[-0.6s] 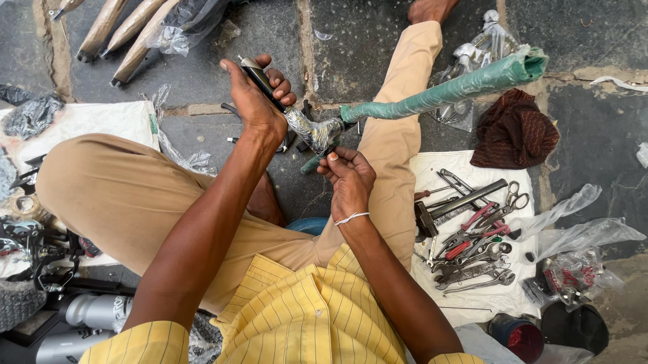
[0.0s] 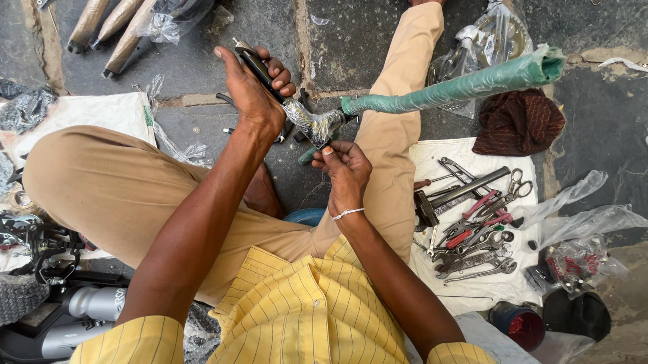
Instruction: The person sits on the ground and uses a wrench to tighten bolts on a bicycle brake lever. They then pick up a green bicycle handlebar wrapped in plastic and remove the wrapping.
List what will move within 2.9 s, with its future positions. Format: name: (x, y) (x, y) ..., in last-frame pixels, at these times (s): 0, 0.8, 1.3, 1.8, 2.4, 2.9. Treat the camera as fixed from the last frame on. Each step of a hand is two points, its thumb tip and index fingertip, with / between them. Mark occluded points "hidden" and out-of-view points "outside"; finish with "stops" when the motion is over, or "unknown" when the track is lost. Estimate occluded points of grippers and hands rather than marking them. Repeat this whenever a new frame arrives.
green plastic-wrapped handlebar with black stem: (354, 105) (346, 99) (276, 34) (252, 24) outside outside
black brake lever: hidden hidden (311, 132) (311, 132) (311, 132) (302, 113)
left hand: (210, 51)/(262, 58) (212, 46)/(255, 60) (136, 45)/(168, 37) (199, 28)/(220, 23) outside outside
right hand: (327, 149)/(329, 145) (326, 150)/(323, 151) (314, 136)/(323, 141) (374, 102)/(399, 90) (277, 144)/(295, 143) (293, 127)/(296, 120)

